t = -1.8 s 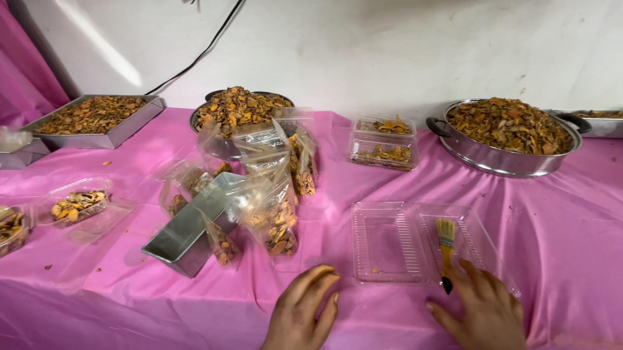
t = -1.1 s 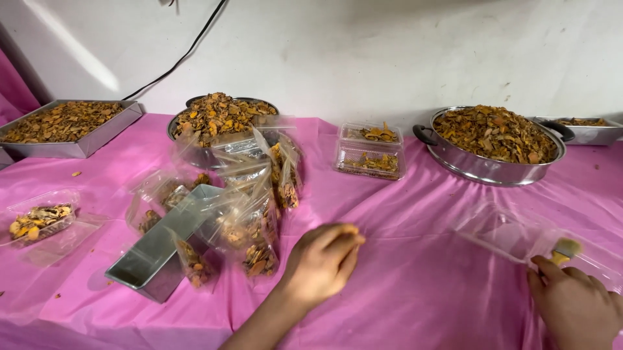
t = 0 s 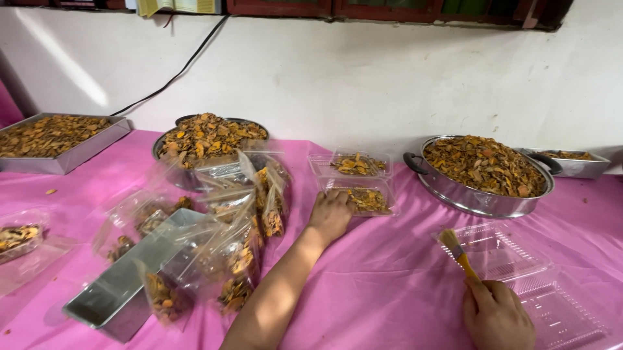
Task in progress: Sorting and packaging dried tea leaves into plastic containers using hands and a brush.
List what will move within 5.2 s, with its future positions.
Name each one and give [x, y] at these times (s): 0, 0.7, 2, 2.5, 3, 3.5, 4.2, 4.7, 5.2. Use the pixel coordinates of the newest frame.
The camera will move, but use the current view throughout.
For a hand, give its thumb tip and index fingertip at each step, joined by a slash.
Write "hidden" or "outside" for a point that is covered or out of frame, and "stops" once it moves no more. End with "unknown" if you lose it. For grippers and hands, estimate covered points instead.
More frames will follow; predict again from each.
yellow-handled brush with black tip: [467, 266] [466, 282] [481, 332] [461, 322] [396, 317] [362, 310] [330, 311] [341, 303] [336, 301]
clear clamshell container with dried leaves: [354, 182] [368, 290] [366, 268] [375, 274] [370, 271] stops
left hand: [343, 210]/[348, 207] [339, 329]/[340, 326] [321, 260]/[317, 254] [337, 273]/[333, 254] [330, 266]/[333, 245] [334, 269]/[334, 249] [331, 268]/[334, 248] [331, 267]/[335, 249] [328, 276]/[332, 262]
right hand: [475, 283]/[474, 275] [473, 296]/[473, 288] [508, 328]/[507, 336] [477, 323]/[479, 317] [410, 307]/[406, 302] [373, 300]/[374, 291] [351, 301]/[351, 288] [348, 295]/[350, 285] [344, 289]/[355, 289]

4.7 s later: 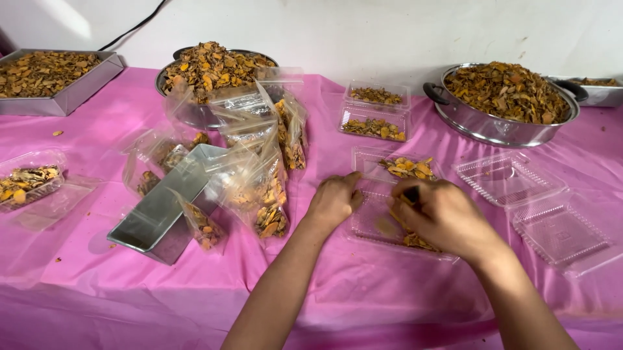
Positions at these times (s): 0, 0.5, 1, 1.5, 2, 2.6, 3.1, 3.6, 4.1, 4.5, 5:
yellow-handled brush with black tip: [401, 206] [388, 210] [375, 198] [395, 204] [373, 209] [381, 185] [401, 188] [421, 218] [522, 213] [507, 246] [545, 244]
left hand: [359, 193]/[361, 176] [358, 199]/[360, 188] [358, 201]/[362, 188] [359, 197]/[362, 186] [359, 197]/[363, 183] [359, 190]/[362, 186] [358, 190]/[357, 190] [356, 190]/[361, 185] [422, 295]/[404, 282] [422, 280]/[413, 288] [435, 206]/[438, 204]
right hand: [390, 209]/[390, 201] [382, 206]/[391, 206] [379, 191]/[373, 192] [383, 193]/[387, 201] [368, 199]/[369, 203] [380, 185]/[379, 180] [395, 193]/[395, 186] [420, 212]/[414, 206] [528, 215]/[526, 204] [515, 246]/[508, 239] [549, 254]/[547, 245]

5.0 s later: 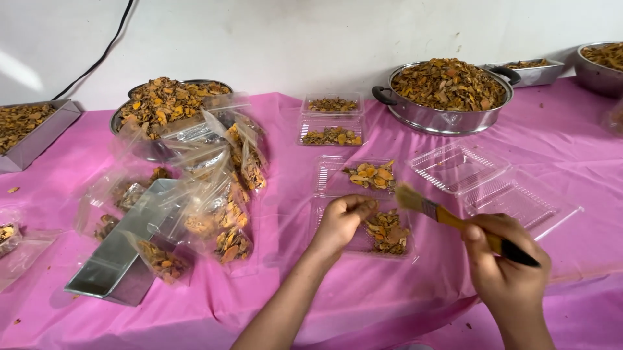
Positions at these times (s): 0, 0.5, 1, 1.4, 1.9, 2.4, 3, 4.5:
yellow-handled brush with black tip: [462, 226] [473, 235] [498, 241] [443, 234] [456, 223] [476, 241] [499, 246] [462, 243]
broad orange dried leaf piece: hidden hidden [400, 210] [391, 204] [380, 197] [360, 215] [337, 234] hidden
left hand: [377, 204]/[381, 202] [353, 223]/[354, 231] [398, 213]/[376, 224] [384, 201]/[384, 211] [377, 192]/[378, 201] [359, 223]/[365, 210] [404, 290]/[398, 285] [375, 224]/[373, 227]
right hand: [465, 234]/[465, 226] [482, 234]/[480, 230] [507, 245]/[499, 242] [447, 243]/[448, 236] [461, 235]/[460, 227] [486, 241]/[483, 239] [517, 244]/[514, 243] [472, 243]/[470, 242]

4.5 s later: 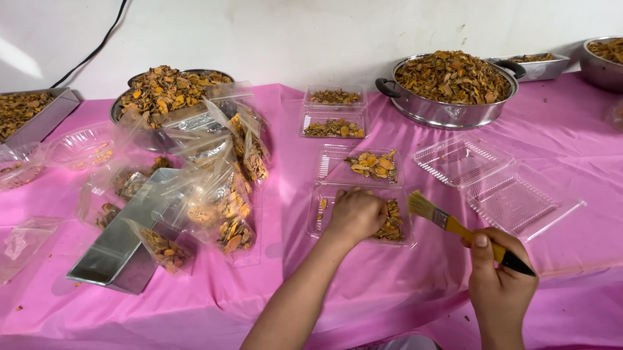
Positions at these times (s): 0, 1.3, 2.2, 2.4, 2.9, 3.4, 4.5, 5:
yellow-handled brush with black tip: [468, 235] [456, 235] [432, 228] [447, 217] [464, 202] [454, 225] [431, 224] [417, 217]
left hand: [379, 216]/[376, 219] [382, 232]/[382, 225] [379, 194]/[379, 202] [375, 190]/[383, 187] [376, 184]/[383, 181] [313, 205]/[315, 201] [370, 187]/[377, 181] [355, 176]/[361, 168]
right hand: [478, 235]/[476, 235] [477, 239]/[471, 237] [447, 234]/[447, 229] [464, 223]/[452, 222] [482, 206]/[477, 207] [479, 221]/[472, 224] [442, 224]/[439, 219] [425, 220]/[424, 217]

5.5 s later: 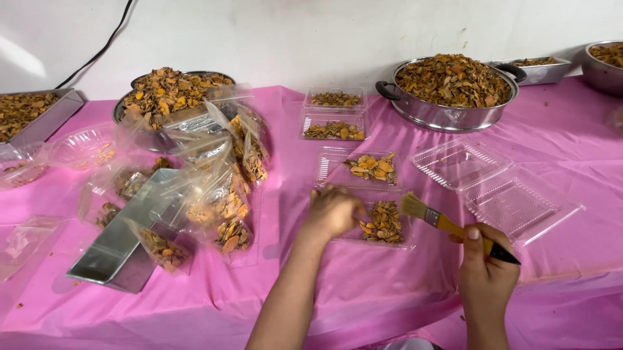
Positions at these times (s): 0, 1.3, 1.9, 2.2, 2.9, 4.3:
yellow-handled brush with black tip: [458, 229] [448, 233] [459, 237] [430, 238] [450, 224] [422, 237]
left hand: [349, 226]/[357, 220] [321, 201]/[329, 201] [378, 209]/[376, 209] [375, 192]/[378, 188] [372, 188]/[377, 177] [381, 195]/[384, 198]
right hand: [471, 230]/[468, 227] [459, 233]/[456, 231] [473, 235]/[469, 234] [441, 237]/[444, 231] [459, 233]/[457, 226] [440, 238]/[439, 236]

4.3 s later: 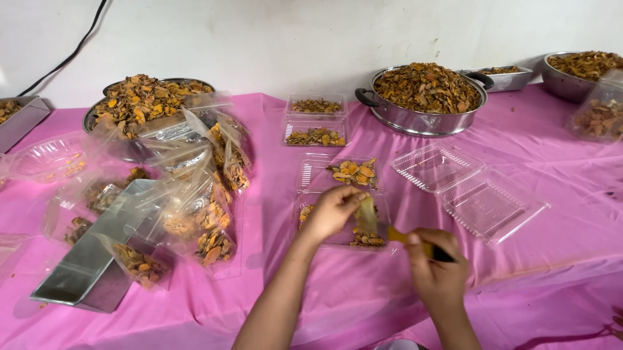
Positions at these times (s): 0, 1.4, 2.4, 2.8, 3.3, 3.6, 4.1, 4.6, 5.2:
yellow-handled brush with black tip: [403, 237] [443, 237] [446, 235] [439, 232] [400, 227] [435, 230] [422, 233] [419, 229] [459, 233]
left hand: [363, 198]/[366, 201] [356, 223]/[357, 227] [341, 222]/[339, 212] [353, 217]/[347, 223] [350, 190]/[358, 185] [338, 222]/[340, 222] [358, 218]/[355, 224] [330, 195]/[337, 196] [376, 224]/[373, 226]
right hand: [419, 237]/[418, 236] [457, 233]/[454, 234] [456, 234]/[453, 233] [449, 229]/[446, 230] [414, 232]/[413, 229] [445, 229]/[443, 228] [430, 236]/[428, 232] [424, 234]/[429, 227] [472, 233]/[469, 234]

